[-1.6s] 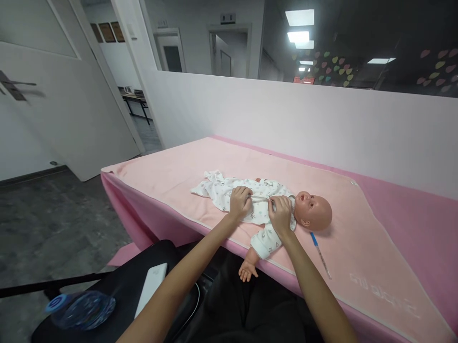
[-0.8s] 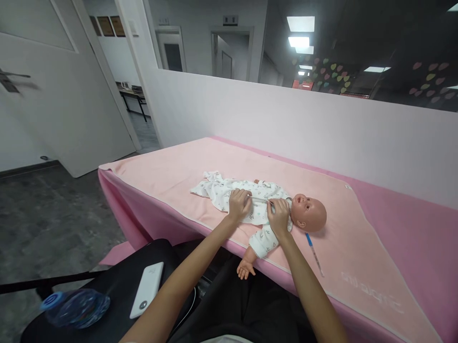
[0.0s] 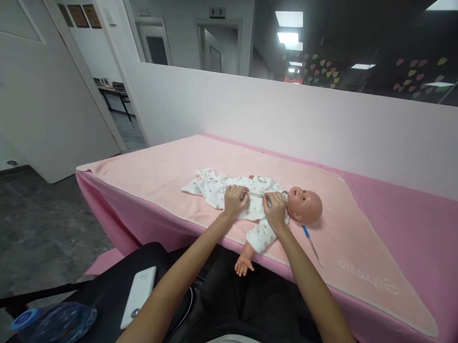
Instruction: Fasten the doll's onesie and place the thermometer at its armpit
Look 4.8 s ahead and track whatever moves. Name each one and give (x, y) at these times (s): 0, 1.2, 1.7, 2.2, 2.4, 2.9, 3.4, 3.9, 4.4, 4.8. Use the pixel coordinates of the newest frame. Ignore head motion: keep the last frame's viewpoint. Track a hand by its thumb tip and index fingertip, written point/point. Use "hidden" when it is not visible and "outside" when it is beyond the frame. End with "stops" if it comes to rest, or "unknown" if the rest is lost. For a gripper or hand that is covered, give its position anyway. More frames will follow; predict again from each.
thermometer with blue end: (312, 245) (311, 244) (286, 193) hidden hidden hidden hidden hidden hidden hidden
left hand: (245, 193)/(248, 193) (265, 177)/(260, 183) (274, 167)/(277, 170) (272, 175)/(272, 176) (257, 180)/(265, 170) (244, 188)/(245, 187) (264, 169)/(267, 170) (268, 178)/(258, 183) stops
right hand: (265, 196)/(263, 198) (320, 250)/(315, 253) (298, 196)/(292, 198) (272, 179)/(276, 177) (271, 181)/(276, 179) (280, 190)/(274, 190) (298, 189)/(294, 191) (307, 187)/(302, 190) (317, 193)/(300, 193) (319, 194)/(304, 195)

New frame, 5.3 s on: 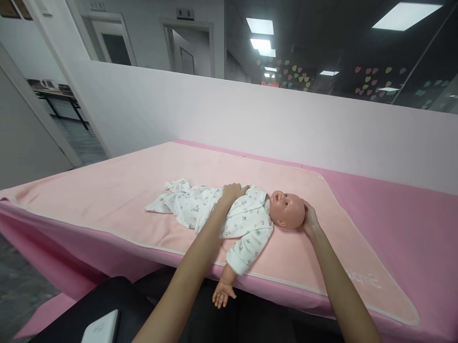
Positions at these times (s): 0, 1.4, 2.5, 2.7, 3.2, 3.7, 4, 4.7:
thermometer with blue end: hidden hidden hidden hidden hidden hidden (270, 167) (263, 157)
left hand: (249, 186)/(240, 192) (248, 187)/(240, 191) (263, 200)/(264, 196) (264, 197)/(259, 200) (253, 181)/(252, 189) (253, 181)/(252, 189) (261, 191)/(256, 199) (265, 200)/(264, 201)
right hand: (300, 198)/(287, 199) (301, 197)/(290, 197) (302, 197)/(292, 198) (303, 198)/(302, 195) (250, 188)/(256, 192) unknown

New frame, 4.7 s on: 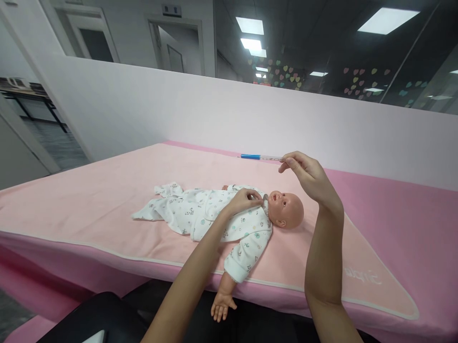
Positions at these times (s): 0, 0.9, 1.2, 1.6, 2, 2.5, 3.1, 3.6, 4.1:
thermometer with blue end: (261, 157) (260, 158) (255, 171) (300, 252) (296, 247) stops
left hand: (263, 202)/(261, 203) (261, 203)/(262, 202) (261, 202)/(263, 202) (261, 200)/(262, 200) (260, 200)/(261, 199) (251, 193)/(253, 192) (259, 203)/(261, 203) (257, 210)/(262, 202) (258, 207)/(261, 202)
right hand: (290, 158)/(281, 166) (288, 159)/(280, 158) (285, 168)/(276, 168) (314, 262)/(309, 255) (300, 253)/(297, 249) (256, 206)/(252, 197) (260, 207)/(256, 202) stops

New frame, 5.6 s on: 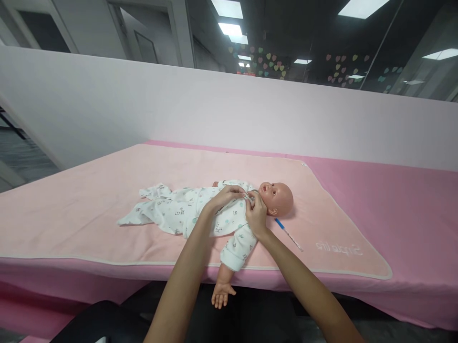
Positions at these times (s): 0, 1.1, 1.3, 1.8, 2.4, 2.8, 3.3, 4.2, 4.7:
left hand: (245, 196)/(247, 196) (243, 195)/(246, 196) (242, 195)/(247, 196) (234, 202)/(238, 196) (210, 206)/(219, 201) (226, 206)/(227, 197) stops
right hand: (249, 200)/(246, 194) (246, 201)/(243, 194) (247, 200)/(244, 194) (243, 207)/(235, 208) (233, 204)/(229, 203) stops

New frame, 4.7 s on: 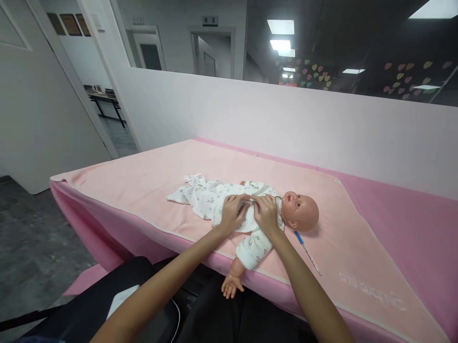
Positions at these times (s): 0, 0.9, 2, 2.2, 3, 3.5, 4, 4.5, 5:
left hand: (248, 203)/(250, 199) (248, 204)/(250, 204) (230, 203)/(234, 199) (228, 200)/(233, 198) (234, 205)/(237, 202) stops
right hand: (256, 202)/(250, 200) (254, 204)/(252, 206) (249, 203)/(249, 204) (237, 203)/(239, 203) (238, 203)/(238, 204) stops

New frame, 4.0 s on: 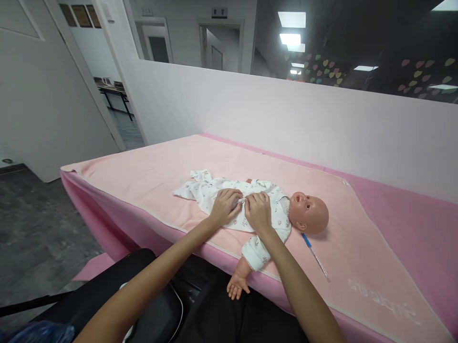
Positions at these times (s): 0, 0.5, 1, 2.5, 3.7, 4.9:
left hand: (241, 202)/(243, 200) (241, 202)/(242, 200) (241, 202)/(242, 201) (231, 203)/(237, 199) (233, 196)/(229, 199) (238, 197)/(234, 198)

